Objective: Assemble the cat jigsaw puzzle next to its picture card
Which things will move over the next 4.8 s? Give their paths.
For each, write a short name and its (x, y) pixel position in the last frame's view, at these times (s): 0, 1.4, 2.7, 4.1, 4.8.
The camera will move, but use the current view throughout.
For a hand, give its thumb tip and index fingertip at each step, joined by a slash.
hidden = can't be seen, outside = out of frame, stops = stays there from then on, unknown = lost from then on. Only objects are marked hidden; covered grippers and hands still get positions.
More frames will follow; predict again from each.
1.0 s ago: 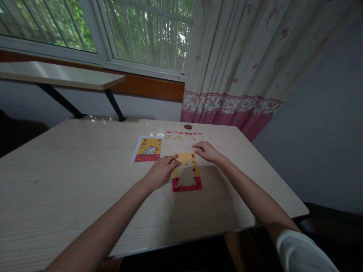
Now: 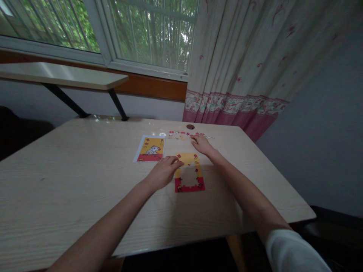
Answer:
yellow puzzle piece: (182, 139) (184, 140) (192, 157) (191, 162) (191, 162)
left hand: (174, 169)/(184, 165) (173, 169)/(183, 164) (189, 158)/(189, 160) (183, 167)/(188, 165) (184, 168)/(191, 165)
right hand: (192, 142)/(190, 138) (183, 141)/(184, 139) (194, 161)/(195, 156) (194, 165)/(195, 162) (194, 166)/(194, 161)

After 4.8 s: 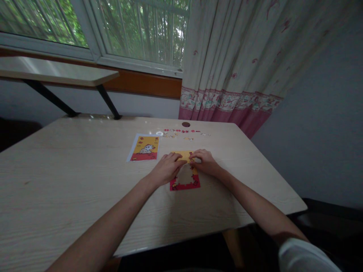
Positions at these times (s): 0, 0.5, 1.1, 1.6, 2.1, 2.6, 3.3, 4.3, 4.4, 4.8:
left hand: (180, 166)/(187, 163) (179, 166)/(187, 163) (172, 161)/(175, 156) (174, 160)/(176, 155) (176, 170)/(176, 154) (175, 179)/(177, 156) (175, 180)/(177, 156) (175, 164)/(176, 152) (173, 164)/(177, 158) (165, 169)/(173, 166)
right hand: (190, 163)/(190, 159) (191, 165)/(189, 163) (193, 159)/(191, 153) (194, 158)/(192, 153) (195, 175)/(192, 151) (196, 178)/(191, 152) stops

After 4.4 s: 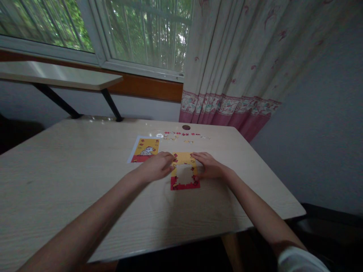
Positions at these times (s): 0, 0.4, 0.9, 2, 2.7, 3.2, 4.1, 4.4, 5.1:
yellow puzzle piece with dark marking: (185, 141) (185, 141) (185, 141) (186, 141) (186, 160) (184, 164) (183, 165) stops
left hand: (173, 166)/(176, 160) (165, 171)/(173, 169) (163, 172)/(173, 170) (163, 172)/(175, 172) (175, 167)/(179, 167) (177, 165)/(177, 167) (167, 168)/(173, 167) (167, 168)/(174, 166) (169, 170)/(177, 168)
right hand: (195, 180)/(191, 155) (196, 181)/(191, 155) (196, 180)/(191, 155) (188, 142)/(187, 142) (187, 161)/(187, 158) (187, 164)/(187, 160) (185, 166)/(186, 165) (183, 166)/(185, 165) (183, 169)/(182, 169)

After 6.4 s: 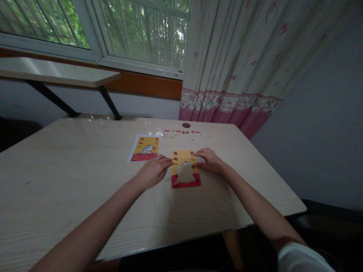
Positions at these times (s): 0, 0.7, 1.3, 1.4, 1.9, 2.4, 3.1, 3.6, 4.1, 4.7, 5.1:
cat face puzzle piece: (174, 131) (174, 131) (174, 131) (174, 131) (174, 131) (176, 131) (178, 134) (185, 167) (184, 162) stops
left hand: (166, 167)/(175, 165) (165, 167)/(175, 165) (166, 167)/(175, 165) (166, 167)/(175, 165) (166, 166)/(175, 166) (165, 167)/(175, 165) (166, 167)/(174, 166) (180, 169)/(182, 169) (179, 164)/(180, 166) (172, 165)/(176, 164) (173, 170)/(184, 165)
right hand: (195, 165)/(193, 157) (194, 165)/(193, 157) (195, 164)/(193, 157) (195, 164)/(193, 157) (193, 152)/(192, 152) (178, 131)/(177, 130) (177, 138)/(176, 137) (186, 166)/(184, 162) (185, 166)/(185, 161) stops

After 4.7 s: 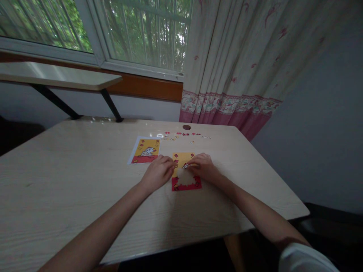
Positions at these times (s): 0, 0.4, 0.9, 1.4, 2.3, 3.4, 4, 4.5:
white puzzle piece with black marks: (166, 138) (166, 138) (166, 138) (166, 138) (166, 138) (166, 135) (167, 136) (191, 152)
left hand: (173, 167)/(177, 166) (174, 172)/(185, 167) (174, 173)/(185, 168) (173, 172)/(184, 168) (169, 170)/(180, 165) stops
right hand: (187, 168)/(188, 164) (187, 168)/(187, 164) (188, 169)/(186, 168) (198, 169)/(195, 159) (198, 169)/(195, 159) (169, 135)/(165, 134) (168, 139)/(166, 136) (191, 154)/(187, 151)

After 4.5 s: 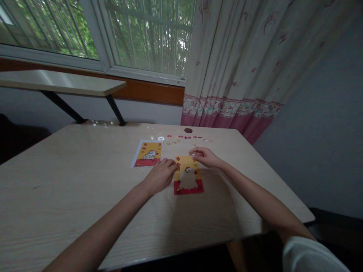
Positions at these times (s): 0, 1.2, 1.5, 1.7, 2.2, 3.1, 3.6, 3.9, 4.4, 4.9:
white puzzle piece with black marks: (193, 155) (191, 165) (191, 166) (192, 164) (197, 150) (197, 149) (197, 149) (197, 149) (197, 149) hidden
white and yellow puzzle piece: (193, 145) (193, 145) (193, 145) (193, 145) (193, 145) (193, 145) (193, 145) (193, 145) (194, 144) (196, 152)
left hand: (172, 171)/(180, 169) (189, 166)/(188, 169) (189, 166)/(188, 169) (186, 165)/(187, 168) (176, 163)/(177, 164) (176, 164)/(178, 165) (176, 165)/(178, 165) (177, 164)/(178, 165) (176, 165)/(178, 165) (179, 165)/(182, 166)
right hand: (193, 157)/(189, 154) (195, 167)/(194, 167) (194, 168)/(194, 169) (195, 166)/(195, 166) (200, 150)/(199, 150) (206, 144)/(206, 144) (204, 145)/(204, 144) (203, 146)/(205, 146) (196, 145)/(194, 143) (198, 153)/(198, 153)

